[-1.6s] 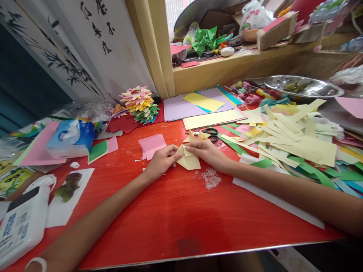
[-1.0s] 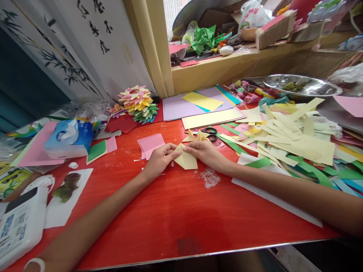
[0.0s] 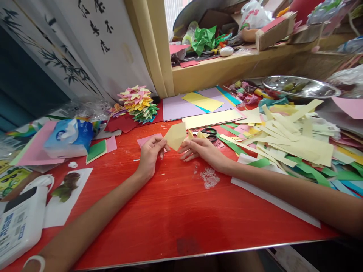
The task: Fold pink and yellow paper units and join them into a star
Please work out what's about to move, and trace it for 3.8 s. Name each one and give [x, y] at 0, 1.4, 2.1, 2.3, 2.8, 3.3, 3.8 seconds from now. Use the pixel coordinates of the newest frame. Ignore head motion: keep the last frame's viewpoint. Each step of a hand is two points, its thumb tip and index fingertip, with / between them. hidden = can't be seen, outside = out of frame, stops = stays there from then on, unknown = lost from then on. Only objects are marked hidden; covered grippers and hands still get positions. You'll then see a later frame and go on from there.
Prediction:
yellow origami paper unit: [176, 136] [184, 153] [183, 156] [180, 148] [182, 150] [184, 148] [182, 150]
left hand: [167, 140]/[167, 144] [175, 148]/[178, 142] [178, 151]/[177, 149] [174, 146]/[174, 141] [176, 149]/[179, 148] [174, 151]/[182, 150] [181, 153]/[183, 146]
right hand: [186, 142]/[183, 149] [188, 143]/[181, 142] [186, 148]/[179, 145] [184, 147]/[177, 142] [188, 147]/[185, 146] [186, 147]/[180, 137] [183, 156]/[176, 140]

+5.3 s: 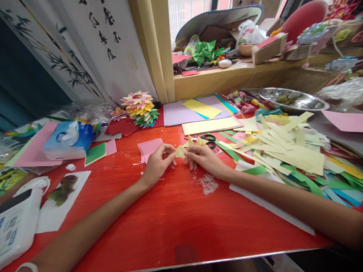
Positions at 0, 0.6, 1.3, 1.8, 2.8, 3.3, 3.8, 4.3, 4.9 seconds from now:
right hand: [185, 153]/[186, 160] [187, 152]/[184, 147] [187, 153]/[182, 151] [186, 153]/[180, 152] [185, 154]/[185, 153] [188, 152]/[184, 152] [186, 154]/[183, 155] [185, 155]/[183, 150] [184, 153]/[186, 157]

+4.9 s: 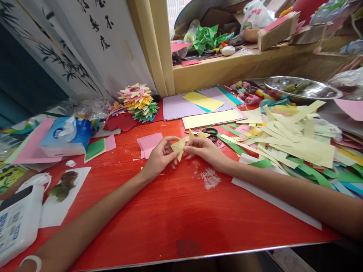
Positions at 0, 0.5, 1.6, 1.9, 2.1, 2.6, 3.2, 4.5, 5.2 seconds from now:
yellow origami paper unit: [179, 147] [182, 154] [178, 149] [179, 149] [178, 148] [179, 147] [181, 144] [180, 152] [182, 157]
left hand: [180, 152]/[179, 140] [180, 150]/[179, 153] [180, 152]/[181, 149] [180, 150]/[183, 151] [183, 153]/[183, 150] [179, 149]/[180, 156] [179, 150]/[178, 147] [176, 148]/[174, 157] [183, 156]/[176, 161]
right hand: [185, 147]/[186, 151] [184, 152]/[186, 155] [186, 147]/[183, 149] [182, 154]/[181, 160] [184, 150]/[185, 157] [184, 148]/[187, 158] [186, 145]/[186, 156] [182, 157]/[186, 164] [185, 163]/[189, 170]

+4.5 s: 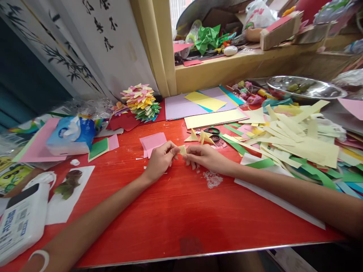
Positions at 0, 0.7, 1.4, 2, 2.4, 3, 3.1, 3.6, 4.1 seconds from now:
yellow origami paper unit: [183, 151] [185, 156] [183, 136] [177, 144] [177, 134] stops
small pink paper sheet: [153, 143] [153, 143] [153, 143] [153, 143] [153, 143] [153, 143] [153, 143] [163, 140] [187, 156]
left hand: [179, 147]/[177, 157] [186, 155]/[179, 160] [158, 142]/[162, 135] [164, 144]/[162, 137] [164, 144]/[162, 135] [165, 143]/[163, 134] [163, 142]/[163, 132] [158, 134]/[158, 134] [179, 147]/[175, 149]
right hand: [185, 156]/[188, 163] [188, 162]/[192, 169] [192, 139]/[194, 153] [187, 155]/[185, 133] [186, 159]/[179, 136] [186, 163]/[175, 149] [187, 160]/[177, 146] [187, 155]/[181, 143] [190, 148]/[183, 155]

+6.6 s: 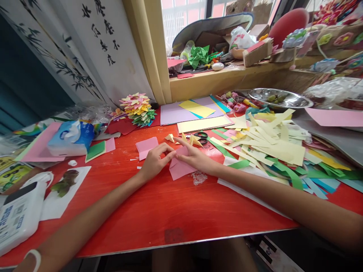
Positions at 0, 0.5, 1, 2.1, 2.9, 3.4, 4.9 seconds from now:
small pink paper sheet: [182, 164] [182, 160] [184, 153] [177, 158] [176, 158] [175, 158] [172, 159]
left hand: [175, 153]/[174, 157] [176, 151]/[176, 154] [175, 152]/[173, 156] [173, 148]/[172, 151] [172, 147]/[172, 150] [172, 147]/[172, 150] [172, 147]/[172, 147]
right hand: [176, 155]/[170, 140] [179, 151]/[181, 157] [184, 144]/[185, 150] [180, 146]/[171, 141] [179, 148]/[171, 146] [180, 148]/[173, 154] [176, 157]/[172, 158]

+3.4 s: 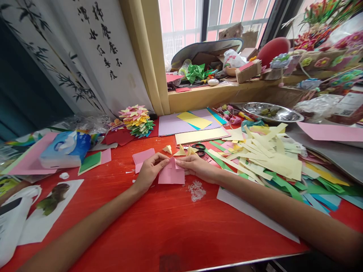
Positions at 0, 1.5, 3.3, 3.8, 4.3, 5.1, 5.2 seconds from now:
small pink paper sheet: [172, 172] [169, 173] [182, 171] stops
left hand: [169, 160]/[169, 163] [169, 160]/[169, 160] [171, 172]/[178, 169] [172, 173]/[178, 170] [171, 170]/[175, 164] [172, 173]/[178, 169] [171, 173]/[178, 169]
right hand: [177, 161]/[171, 167] [173, 171]/[169, 172] unknown

